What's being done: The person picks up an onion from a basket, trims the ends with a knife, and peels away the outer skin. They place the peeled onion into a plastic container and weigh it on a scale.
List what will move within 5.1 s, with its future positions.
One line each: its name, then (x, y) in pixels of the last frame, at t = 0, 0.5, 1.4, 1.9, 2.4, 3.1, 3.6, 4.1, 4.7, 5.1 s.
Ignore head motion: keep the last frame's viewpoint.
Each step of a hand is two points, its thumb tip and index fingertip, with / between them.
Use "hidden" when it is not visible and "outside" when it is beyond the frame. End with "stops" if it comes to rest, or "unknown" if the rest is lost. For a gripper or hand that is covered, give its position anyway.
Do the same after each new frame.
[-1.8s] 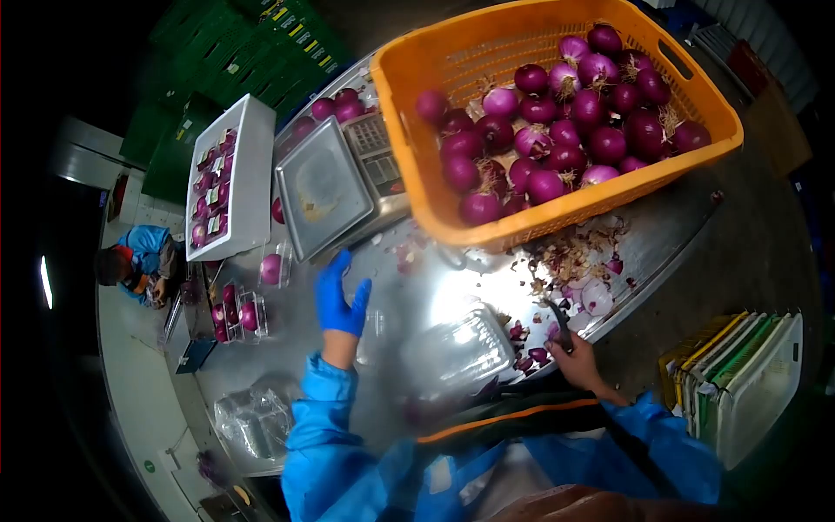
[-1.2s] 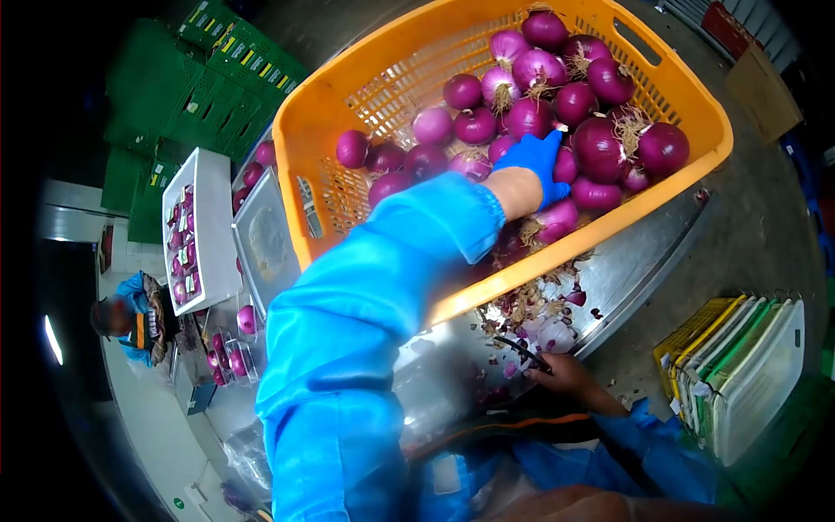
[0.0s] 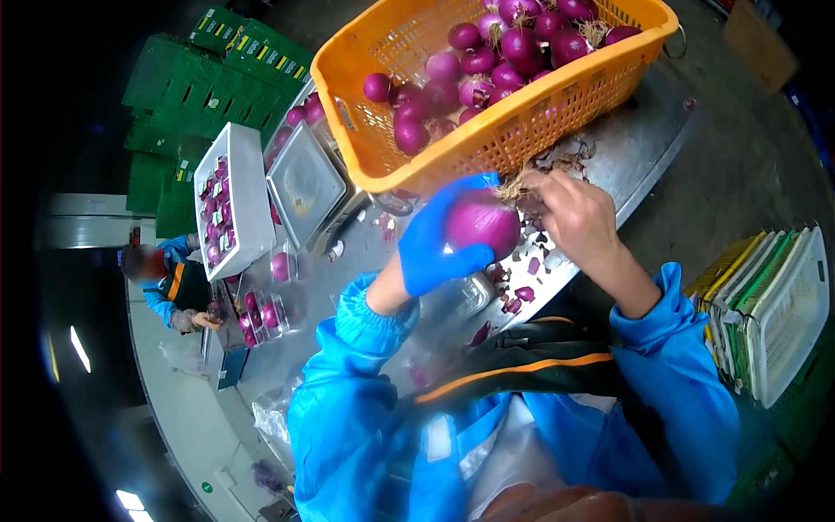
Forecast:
curved knife: (526, 193) (544, 208) (522, 209) (521, 227) (551, 252) (547, 267) (553, 127) (534, 189) (523, 212) (509, 255)
red onion: (481, 226) (505, 231) (490, 257) (345, 300) (354, 307) stops
red onion: (472, 123) (472, 123) (472, 123) (472, 123) (472, 123) (486, 110) (468, 61) (478, 228) (487, 252) (483, 269)
left hand: (494, 254)/(487, 187) (511, 277)/(475, 190) (503, 283)/(484, 224) (362, 302)/(328, 288) (313, 195)/(292, 170) (490, 140)/(487, 118) (486, 96)/(474, 52) (494, 243)/(486, 190) (504, 278)/(478, 215) (498, 289)/(486, 238)
right hand: (547, 202)/(533, 182) (539, 220)/(516, 224) (514, 243)/(516, 212) (511, 255)/(511, 252) (535, 272)/(540, 270) (545, 279)/(545, 277) (563, 151)/(557, 127) (548, 195)/(543, 182) (522, 242)/(518, 252) (531, 261)/(524, 240)

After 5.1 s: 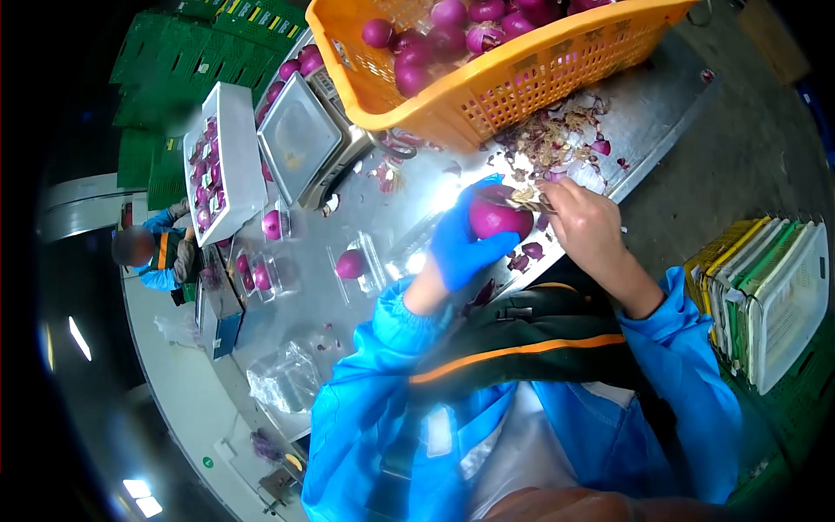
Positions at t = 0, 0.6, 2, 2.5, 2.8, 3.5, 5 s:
curved knife: (524, 204) (503, 221) (576, 151) (587, 164) (583, 160) (553, 62) (532, 192)
red onion: (501, 215) (492, 220) hidden hidden hidden (406, 206) (406, 206)
red onion: outside outside outside outside outside (512, 57) (490, 206)
left hand: (515, 239)/(501, 184) (512, 248)/(476, 190) (451, 0)/outside outside outside (530, 63)/(513, 11) (514, 231)/(477, 167)
right hand: (548, 212)/(542, 188) (511, 213)/(527, 211) (567, 153)/(566, 146) (567, 165)/(569, 150) (571, 162)/(570, 152) (595, 83)/(584, 41) (549, 203)/(541, 174)

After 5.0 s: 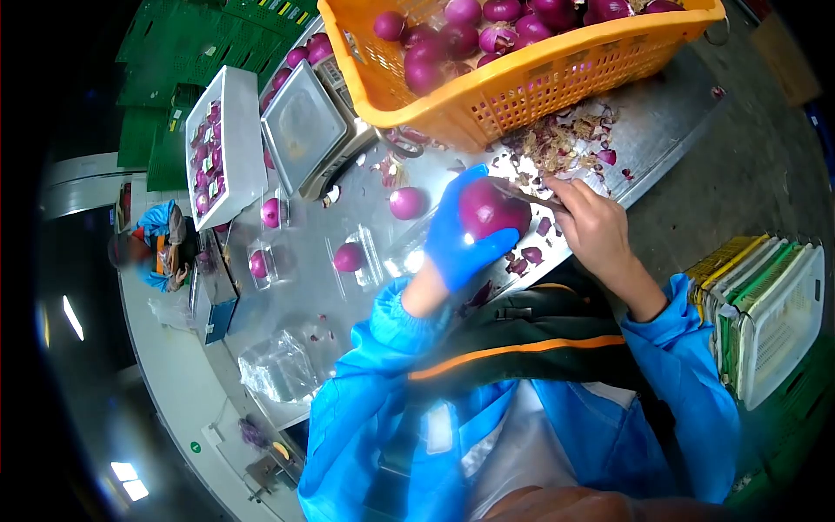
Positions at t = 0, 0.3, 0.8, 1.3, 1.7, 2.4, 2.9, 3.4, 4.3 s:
curved knife: (538, 200) (536, 202) (511, 204) (477, 198) (459, 184) (450, 174) (529, 169) (550, 149) (549, 164)
red onion: (348, 257) (348, 257) (348, 257) (348, 257) (326, 250) (245, 272) stops
red onion: (494, 211) (499, 214) (370, 267) (368, 269) (346, 273) (254, 266) stops
clear plastic tray: (354, 262) (354, 262) (354, 262) (354, 262) (336, 262) (251, 269) stops
clear plastic tray: (445, 252) (445, 252) (445, 252) (445, 252) (445, 252) (445, 252) (456, 245) (330, 210) (337, 281)
left hand: (518, 240)/(485, 172) (523, 244)/(487, 177) (389, 275)/(342, 246) (350, 287)/(339, 283) (339, 280)/(333, 274) (296, 256)/(295, 246) (461, 295)/(456, 278) (343, 265)/(348, 264) (300, 241)/(291, 221)
right hand: (554, 212)/(548, 183) (521, 212)/(527, 190) (504, 229)/(506, 215) (468, 233)/(470, 217) (449, 219)/(453, 208) (436, 197)/(444, 193) (503, 193)/(511, 187) (525, 180)/(540, 154) (535, 189)/(543, 181)

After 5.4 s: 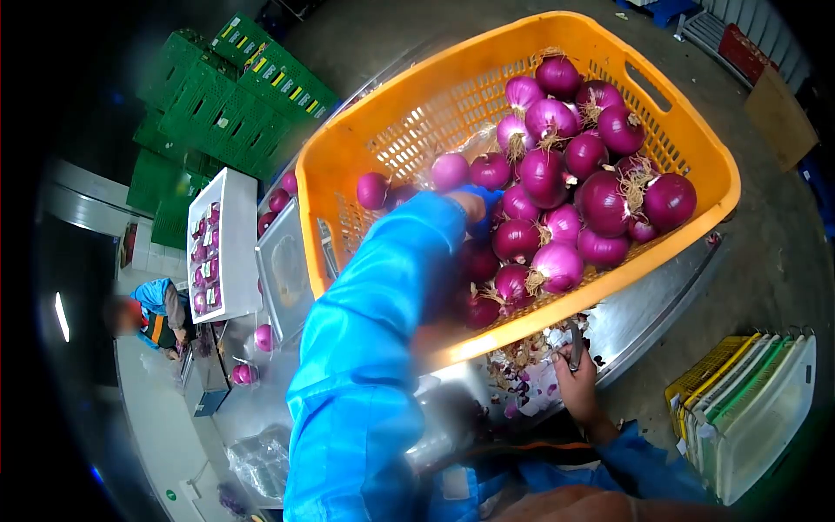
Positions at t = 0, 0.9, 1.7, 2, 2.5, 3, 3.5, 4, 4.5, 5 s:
curved knife: (575, 346) (578, 362) (576, 364) (577, 357) (579, 364) (516, 426) (504, 419) (508, 402) (533, 414) (491, 432)
red onion: (488, 213) hidden hidden hidden (466, 166) (491, 430) (463, 448) (451, 442) (486, 431) (467, 444)
left hand: (488, 229)/(504, 201) (493, 226)/(499, 205) (493, 224)/(505, 195) (497, 205)/(504, 191) (479, 189)/(478, 146) (445, 434)/(503, 392) (488, 480)/(432, 404) (490, 440)/(429, 432) (483, 470)/(463, 389) (475, 474)/(458, 402)
right hand: (556, 359)/(559, 358) (555, 374)/(561, 369) (554, 380)/(559, 376) (554, 376)/(558, 369) (562, 382)/(560, 375) (551, 428)/(550, 422) (520, 437)/(522, 421) (522, 426)/(527, 406) (518, 432)/(509, 402) (519, 435)/(511, 424)

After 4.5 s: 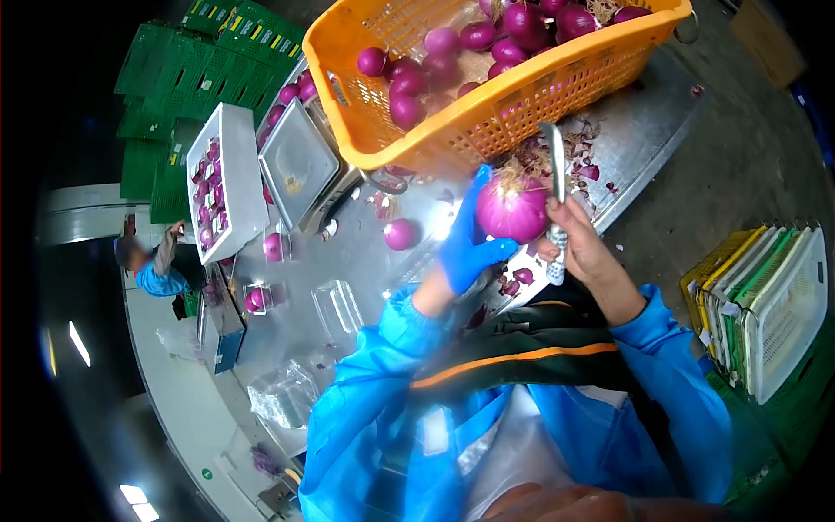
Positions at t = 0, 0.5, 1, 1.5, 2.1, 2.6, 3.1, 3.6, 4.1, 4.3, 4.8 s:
curved knife: (557, 185) (518, 216) (519, 203) (487, 225) (545, 226) (536, 227) (565, 205) (566, 125) (574, 204) (590, 188) (560, 204)
red onion: (513, 209) (495, 225) (506, 228) (462, 275) (338, 314) hidden hidden hidden hidden hidden (338, 316)
red onion: (441, 70) (441, 70) (441, 70) (441, 70) (441, 70) (447, 56) (455, 40) (506, 109) (518, 226) (497, 245) (516, 208)
left hand: (519, 248)/(481, 168) (511, 257)/(477, 185) (522, 265)/(489, 191) (477, 298)/(456, 240) (338, 303)/(316, 301) (450, 52)/(438, 33) (468, 52)/(455, 33) (518, 149)/(503, 59) (508, 238)/(520, 185) (470, 271)/(509, 193) (495, 224)/(501, 184)
right hand: (547, 201)/(530, 185) (548, 221)/(538, 196) (513, 221)/(526, 177) (487, 244)/(479, 245) (531, 246)/(533, 249) (539, 242)/(541, 240) (559, 212)/(566, 216) (583, 141)/(581, 105) (591, 204)/(576, 174) (600, 201)/(598, 183) (537, 229)/(539, 172)

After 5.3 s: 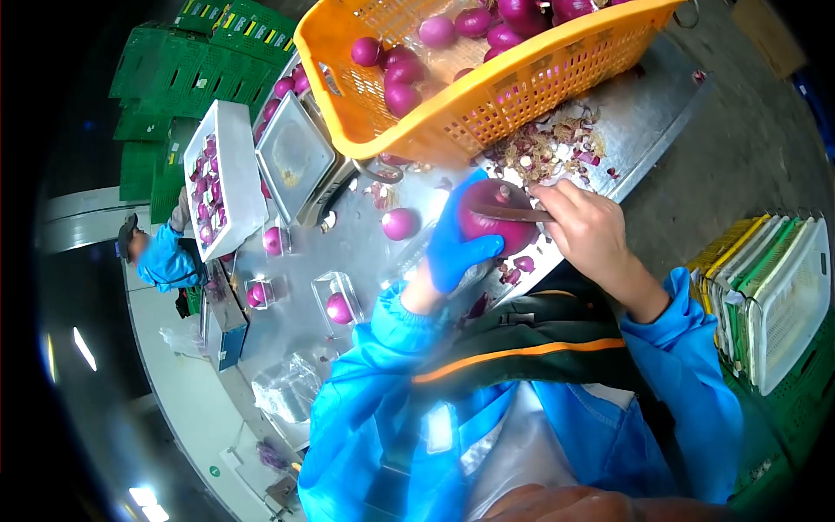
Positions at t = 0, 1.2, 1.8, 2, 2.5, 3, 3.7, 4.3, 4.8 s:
curved knife: (515, 214) (559, 206) (368, 233) (320, 259) (318, 290) (333, 290) (323, 286) (328, 273) (395, 219)
red onion: (341, 308) (341, 308) (341, 308) (341, 303) (356, 319) (350, 327) (292, 318) (259, 309) (259, 309)
red onion: (497, 218) (470, 207) (357, 296) (314, 303) (308, 304) (324, 311) (281, 307) (244, 296) (244, 296)
clear plastic tray: (337, 300) (337, 300) (337, 300) (340, 303) (345, 312) (342, 318) (291, 309) (254, 300) (254, 300)
left hand: (504, 242)/(489, 179) (508, 238)/(440, 177) (335, 298)/(313, 288) (341, 302)/(326, 289) (352, 314)/(353, 312) (360, 326)/(344, 314) (302, 316)/(290, 302) (264, 263)/(247, 262) (444, 317)/(440, 310)
right hand: (547, 216)/(539, 196) (553, 221)/(553, 187) (378, 291)/(381, 251) (331, 298)/(329, 265) (328, 306)/(312, 284) (341, 300)/(340, 282) (328, 299)/(333, 288) (329, 287)/(332, 280) (389, 250)/(387, 248)

